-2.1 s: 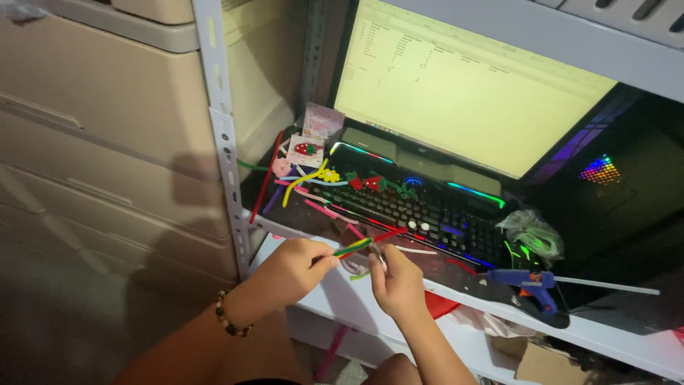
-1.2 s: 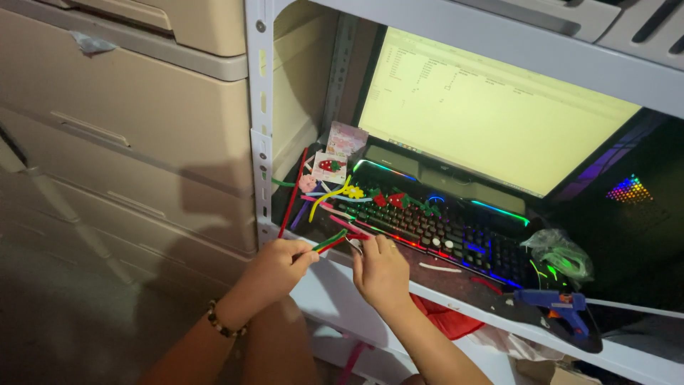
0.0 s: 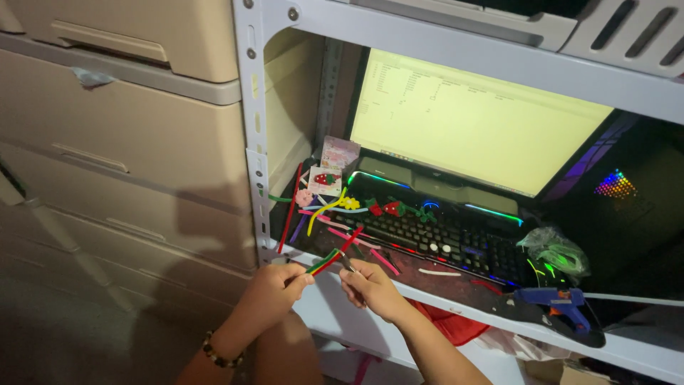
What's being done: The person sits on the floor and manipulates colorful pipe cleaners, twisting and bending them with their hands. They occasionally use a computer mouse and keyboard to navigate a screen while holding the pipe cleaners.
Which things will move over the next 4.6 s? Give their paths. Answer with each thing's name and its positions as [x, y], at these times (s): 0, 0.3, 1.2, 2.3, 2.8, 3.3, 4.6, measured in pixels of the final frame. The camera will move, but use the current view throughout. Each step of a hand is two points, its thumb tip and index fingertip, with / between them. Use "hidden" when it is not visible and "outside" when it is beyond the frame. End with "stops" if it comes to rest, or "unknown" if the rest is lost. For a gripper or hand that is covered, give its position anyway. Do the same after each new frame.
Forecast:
red, yellow and green pipe cleaner bundle: [324, 262] [327, 264] [318, 266] [316, 260] [311, 253] [401, 300] [445, 270]
pink-handled cutting pliers: [349, 266] [353, 269] [344, 266] [345, 246] [334, 246] [324, 246] [324, 246]
left hand: [307, 280]/[303, 292] [310, 281]/[307, 292] [305, 282]/[302, 295] [305, 278]/[303, 289] [301, 270]/[299, 282] [391, 302]/[389, 300] [449, 259]/[451, 257]
right hand: [345, 273]/[349, 286] [348, 277]/[350, 287] [342, 274]/[352, 273] [345, 264]/[351, 245] [324, 250]/[322, 234] [408, 310]/[405, 317] [445, 274]/[445, 282]

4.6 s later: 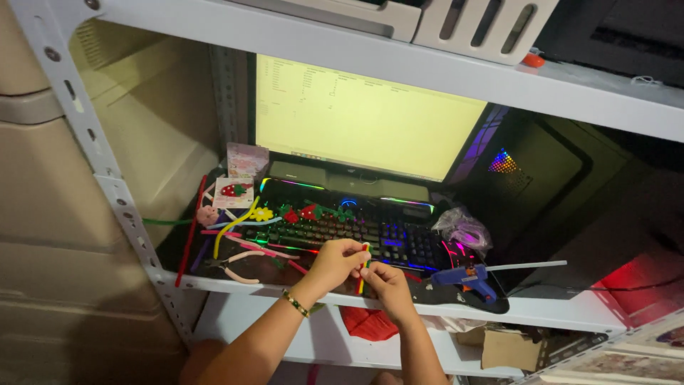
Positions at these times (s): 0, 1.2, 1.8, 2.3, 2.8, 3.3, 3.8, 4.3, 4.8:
red, yellow and green pipe cleaner bundle: [363, 268] [366, 274] [365, 269] [367, 271] [368, 270] [369, 274] [369, 270] [365, 270] [324, 289]
left hand: [365, 257]/[368, 255] [370, 263]/[370, 262] [365, 268]/[367, 262] [368, 263]/[373, 248] [371, 260]/[378, 246] [374, 255]/[378, 243] [372, 264]/[377, 244] [369, 265]/[370, 248] [322, 279]/[320, 263]
right hand: [365, 272]/[365, 280] [367, 279]/[359, 283] [365, 276]/[363, 284] [368, 274]/[364, 278] [370, 274]/[369, 283] [370, 276]/[364, 281] [371, 274]/[366, 282] [371, 275]/[365, 273] [490, 311]/[502, 299]

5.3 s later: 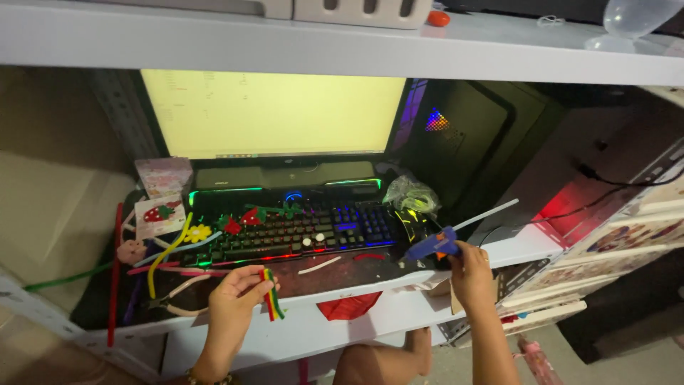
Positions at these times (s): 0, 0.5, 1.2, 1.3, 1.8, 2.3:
red, yellow and green pipe cleaner bundle: [270, 294] [272, 294] [261, 296] [260, 296] [250, 294] [269, 365]
blue hot glue gun: [436, 246] [479, 241] [478, 243] [475, 241] [462, 238] [461, 242]
black backlit computer mouse: [415, 224] [415, 224] [415, 224] [415, 224] [415, 224] [398, 221]
left hand: [266, 286]/[263, 270] [267, 287]/[264, 273] [254, 291]/[251, 274] [255, 290]/[250, 274] [244, 289]/[238, 273] [266, 359]/[269, 344]
right hand: [452, 259]/[454, 243] [492, 255]/[496, 236] [485, 255]/[494, 234] [483, 253]/[490, 237] [482, 260]/[492, 237] [399, 224]/[400, 213]

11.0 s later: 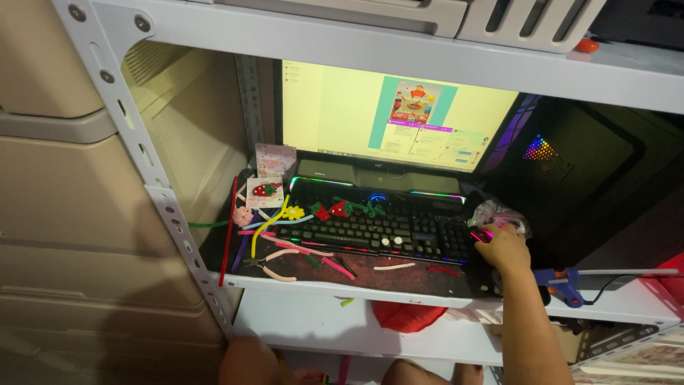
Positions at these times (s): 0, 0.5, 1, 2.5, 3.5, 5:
red, yellow and green pipe cleaner bundle: hidden hidden [317, 363] [287, 239] stops
black backlit computer mouse: [486, 237] [486, 237] [487, 240] [495, 249] [495, 249] [487, 241]
right hand: [474, 241]/[484, 228] [476, 240]/[484, 228] [478, 244]/[487, 224] [345, 228]/[329, 206] [391, 227]/[386, 219] [487, 248]/[492, 232]

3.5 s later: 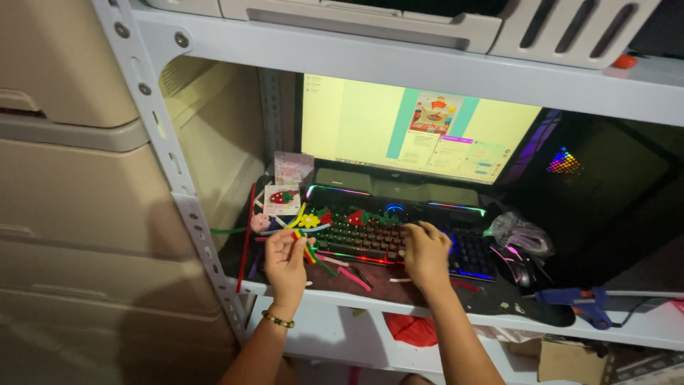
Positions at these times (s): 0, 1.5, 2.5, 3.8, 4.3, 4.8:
right hand: [408, 240]/[403, 231] [506, 266]/[511, 249] [446, 279]/[456, 261] [441, 280]/[453, 264] [441, 278]/[460, 259] [437, 278]/[446, 268]

